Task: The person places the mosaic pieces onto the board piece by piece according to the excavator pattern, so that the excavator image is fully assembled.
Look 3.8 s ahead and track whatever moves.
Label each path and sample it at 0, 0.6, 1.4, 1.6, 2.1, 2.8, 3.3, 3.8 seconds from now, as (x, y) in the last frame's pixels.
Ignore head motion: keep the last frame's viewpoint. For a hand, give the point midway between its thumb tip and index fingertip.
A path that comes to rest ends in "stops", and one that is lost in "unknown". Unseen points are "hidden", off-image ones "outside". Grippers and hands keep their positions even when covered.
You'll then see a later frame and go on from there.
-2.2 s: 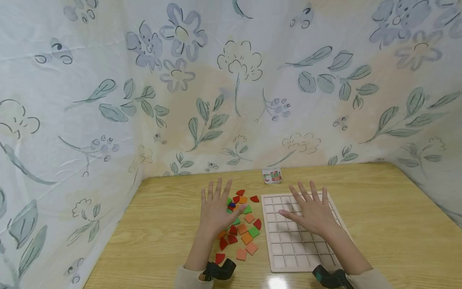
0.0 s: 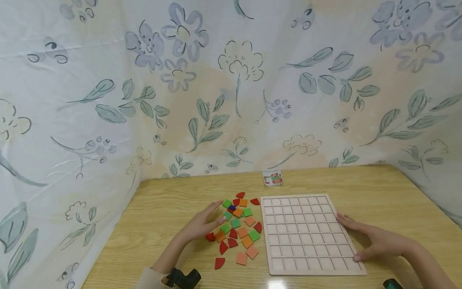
blue mosaic piece: (232, 208) (232, 208) (232, 208) (232, 208) (232, 207) (232, 206) (233, 207) (242, 203)
left hand: (225, 211) (227, 208) (233, 206) (235, 207) (236, 206) (236, 208) (235, 208) (245, 204)

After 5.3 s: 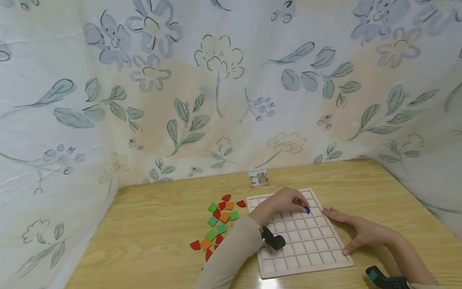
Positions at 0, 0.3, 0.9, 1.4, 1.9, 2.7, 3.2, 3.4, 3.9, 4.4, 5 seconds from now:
blue mosaic piece: (308, 210) (308, 210) (315, 209) stops
left hand: (310, 210) (311, 210) (318, 210) (321, 207) (311, 207) (229, 211) (209, 207) (208, 210) (199, 240) (201, 244) (199, 237)

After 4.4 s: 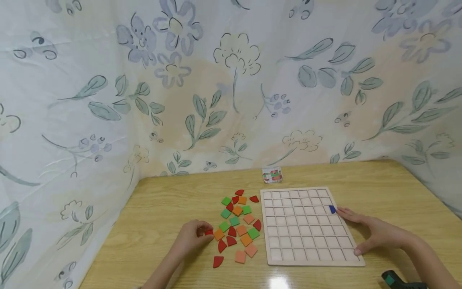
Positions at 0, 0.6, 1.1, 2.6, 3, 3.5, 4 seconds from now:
red quarter-circle piece: (209, 232) (207, 228) (207, 226) (285, 200) (296, 199) stops
left hand: (215, 235) (213, 228) (212, 225) (292, 202) (303, 200) stops

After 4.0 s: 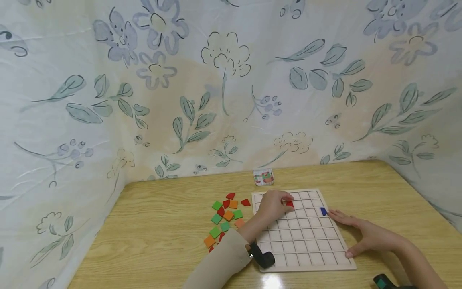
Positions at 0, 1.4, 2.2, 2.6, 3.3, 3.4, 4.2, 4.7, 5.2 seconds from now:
salmon-orange square piece: (240, 224) (240, 224) (240, 224) (240, 224) (241, 225) (241, 224) (239, 215) (241, 211) (266, 206)
left hand: (297, 205) (281, 201) (237, 211) (244, 224) (245, 226) (245, 226) (242, 216) (244, 212) (271, 207)

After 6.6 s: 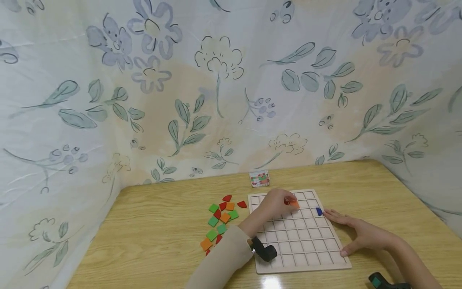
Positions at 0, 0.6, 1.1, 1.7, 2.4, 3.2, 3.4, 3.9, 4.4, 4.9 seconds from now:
red quarter-circle piece: (222, 206) (222, 206) (222, 206) (222, 206) (223, 204) (223, 205) (221, 202) (230, 200) (258, 195) (282, 197)
left hand: (299, 206) (261, 200) (226, 202) (227, 206) (226, 203) (226, 203) (225, 201) (234, 199) (260, 194) (286, 196)

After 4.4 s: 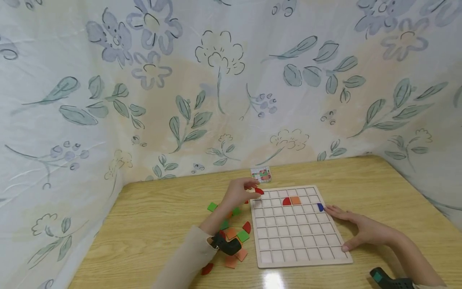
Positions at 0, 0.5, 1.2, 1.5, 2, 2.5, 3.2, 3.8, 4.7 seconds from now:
red quarter-circle piece: (259, 191) (284, 193) (305, 193) (305, 198) stops
left hand: (262, 190) (287, 192) (309, 194) (310, 198) (309, 200) (309, 200) (309, 200) (289, 196) (228, 192)

